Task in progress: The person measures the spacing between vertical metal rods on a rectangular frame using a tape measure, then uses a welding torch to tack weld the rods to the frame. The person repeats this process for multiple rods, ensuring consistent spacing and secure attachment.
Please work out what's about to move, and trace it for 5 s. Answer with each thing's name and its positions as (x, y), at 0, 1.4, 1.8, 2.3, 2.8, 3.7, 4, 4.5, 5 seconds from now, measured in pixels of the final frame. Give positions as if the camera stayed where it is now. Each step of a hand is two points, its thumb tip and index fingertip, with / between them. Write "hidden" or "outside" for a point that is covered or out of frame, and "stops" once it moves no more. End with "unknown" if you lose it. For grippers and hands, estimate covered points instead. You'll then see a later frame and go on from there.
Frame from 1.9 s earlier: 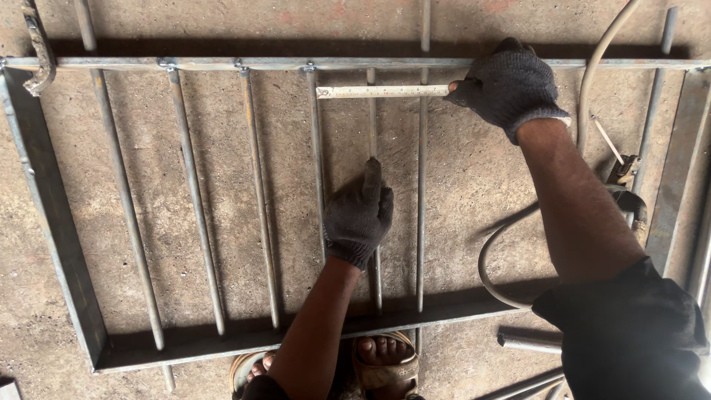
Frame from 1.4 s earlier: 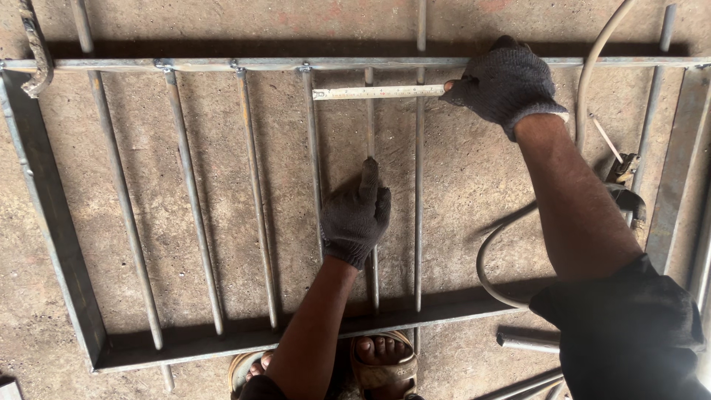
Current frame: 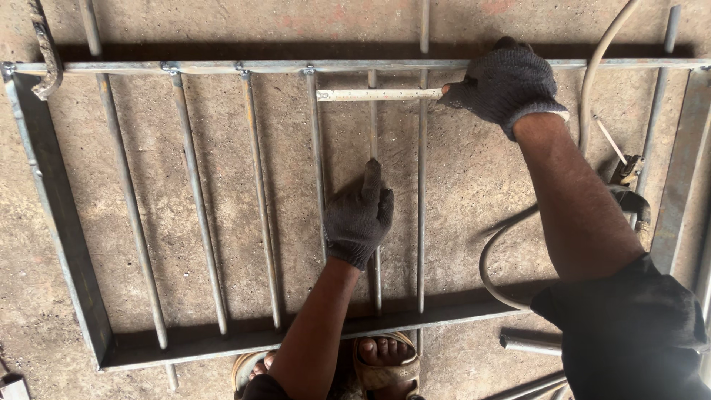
tape measure with white blade: (398, 93) (448, 101) (457, 101) (459, 100) (469, 173) (472, 243) (471, 245) (472, 240) (460, 247)
round steel rod: (375, 191) (381, 191) (382, 190) (382, 192) (374, 222) (373, 233) (372, 231) (374, 249) (376, 256)
left hand: (386, 187)/(368, 157) (387, 189)/(371, 157) (390, 188)/(371, 158) (389, 185)/(373, 155) (379, 191)/(368, 158) (381, 194)/(369, 158) (382, 194)/(369, 156) (390, 206)/(373, 178) (463, 249)/(454, 258)
right hand: (442, 93)/(473, 92) (496, 102)/(518, 109) (502, 104)/(527, 106) (501, 104)/(527, 108) (505, 202)/(511, 208) (469, 246)/(467, 237) (470, 243)/(472, 229) (473, 239)/(474, 229) (452, 246)/(458, 214)

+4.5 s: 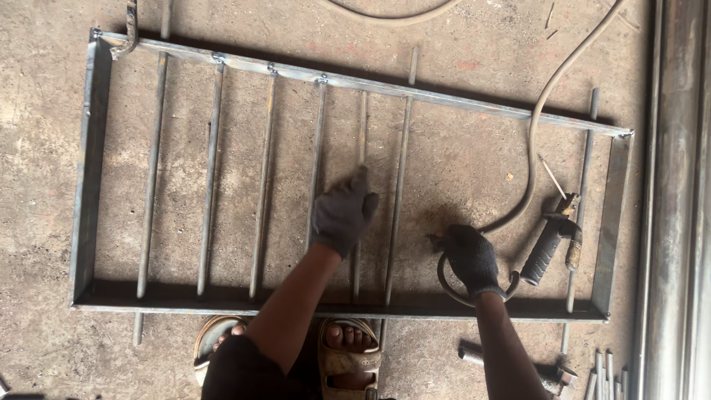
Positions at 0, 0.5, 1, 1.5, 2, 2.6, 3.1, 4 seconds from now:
tape measure with white blade: (442, 241) (429, 222) (411, 193) (433, 197) (252, 220) hidden hidden (431, 241)
round steel rod: (360, 196) (361, 199) (361, 199) (365, 203) hidden hidden hidden (394, 226)
left hand: (374, 192)/(362, 167) (431, 221)/(425, 237) (346, 155)/(349, 165) (378, 176)/(369, 184) (416, 229)/(409, 214) (444, 289)/(439, 275) (439, 300)/(436, 285) (402, 215)/(394, 186)
right hand: (443, 238)/(444, 233) (422, 215)/(427, 197) (452, 218)/(447, 217) (467, 233)/(468, 231) (438, 283)/(431, 283) (449, 310)/(442, 309) (469, 322)/(460, 320) (448, 283)/(441, 278)

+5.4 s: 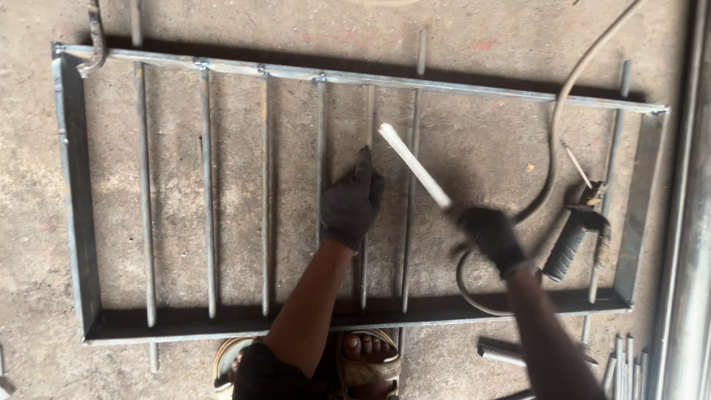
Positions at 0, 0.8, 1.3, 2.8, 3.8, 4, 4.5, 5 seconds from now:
tape measure with white blade: (425, 179) (399, 102) (396, 105) stops
round steel rod: (367, 196) (366, 182) stops
right hand: (452, 230)/(446, 216) (441, 100)/(460, 104) (439, 103)/(461, 109) (435, 107)/(457, 103) (434, 112)/(462, 102) stops

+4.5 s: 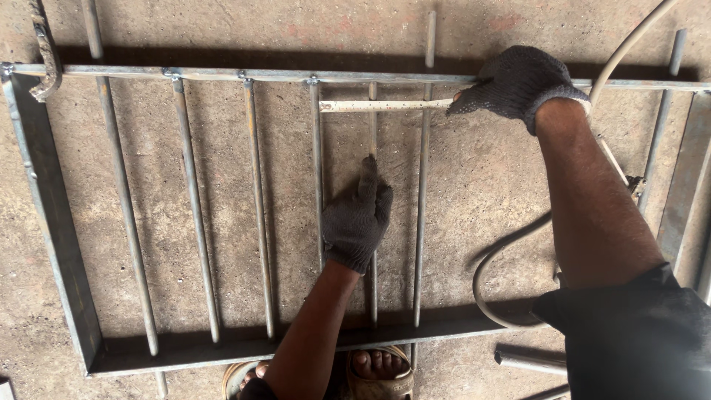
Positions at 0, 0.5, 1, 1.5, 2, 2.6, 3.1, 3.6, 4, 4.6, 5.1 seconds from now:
tape measure with white blade: (403, 104) (404, 105) (405, 104) (467, 103) (459, 99) (458, 104) (455, 103) (455, 104) (458, 85) (465, 175) (475, 151)
round steel rod: (373, 202) (375, 201) (376, 202) (379, 202) (378, 200) (378, 199) (377, 200) (379, 199) (377, 201) (374, 222) (375, 219)
right hand: (451, 112)/(483, 97) (451, 112)/(484, 98) (451, 110)/(483, 96) (517, 109)/(532, 93) (509, 105)/(534, 91) (503, 111)/(532, 96) (502, 109)/(534, 95) (502, 111)/(531, 94) (510, 92)/(527, 88) (502, 211)/(496, 211) (512, 176)/(529, 200)

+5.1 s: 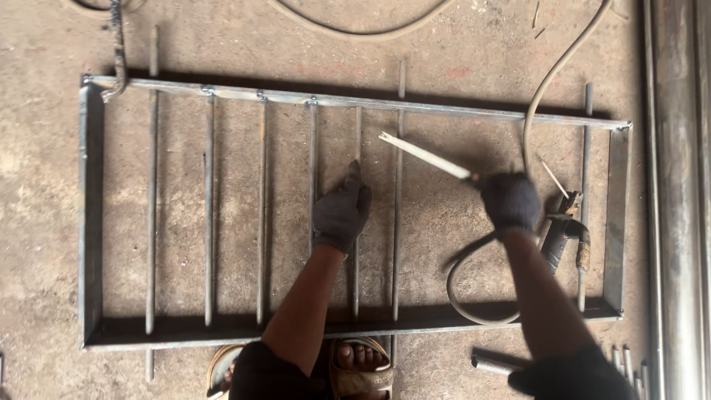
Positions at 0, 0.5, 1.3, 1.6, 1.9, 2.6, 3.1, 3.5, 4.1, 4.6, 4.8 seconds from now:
tape measure with white blade: (439, 162) (425, 113) (420, 122) (419, 122) (422, 121) (412, 109) (380, 118) stops
round steel rod: (358, 212) (356, 189) (355, 183) (355, 189) (356, 189) (355, 184) stops
left hand: (366, 190)/(352, 163) (366, 174)/(352, 144) (365, 173)/(350, 141) (364, 176)/(354, 149) (366, 176)/(354, 150) (366, 176)/(351, 143) stops
right hand: (469, 179)/(486, 202) (473, 116)/(482, 112) (462, 122)/(477, 123) (459, 122)/(475, 119) (465, 120)/(477, 118) (455, 107)/(461, 109) (420, 116)/(437, 113) stops

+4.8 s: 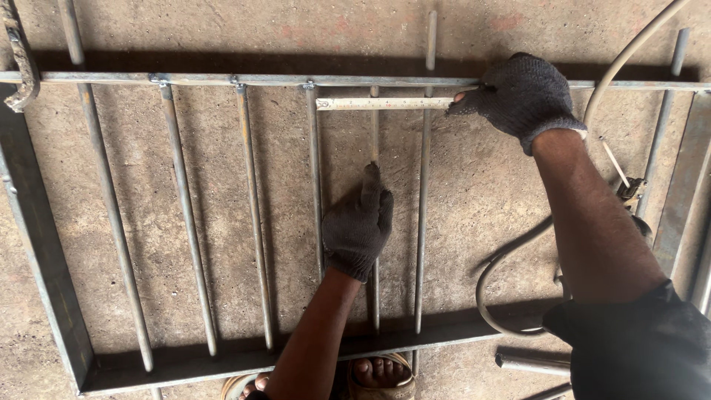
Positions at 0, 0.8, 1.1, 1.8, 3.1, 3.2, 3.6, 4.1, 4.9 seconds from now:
tape measure with white blade: (402, 103) (467, 103) (459, 111) (456, 110) (465, 155) stops
round steel rod: (375, 208) (376, 211) (376, 211) (377, 210) (370, 219) stops
right hand: (455, 102)/(478, 98) (532, 102)/(527, 106) (515, 106)/(530, 108) (504, 113)/(530, 109) (488, 213)/(481, 210) (485, 213)/(476, 206) (486, 208)/(479, 198) (487, 209)/(478, 200) (481, 204)/(475, 198)

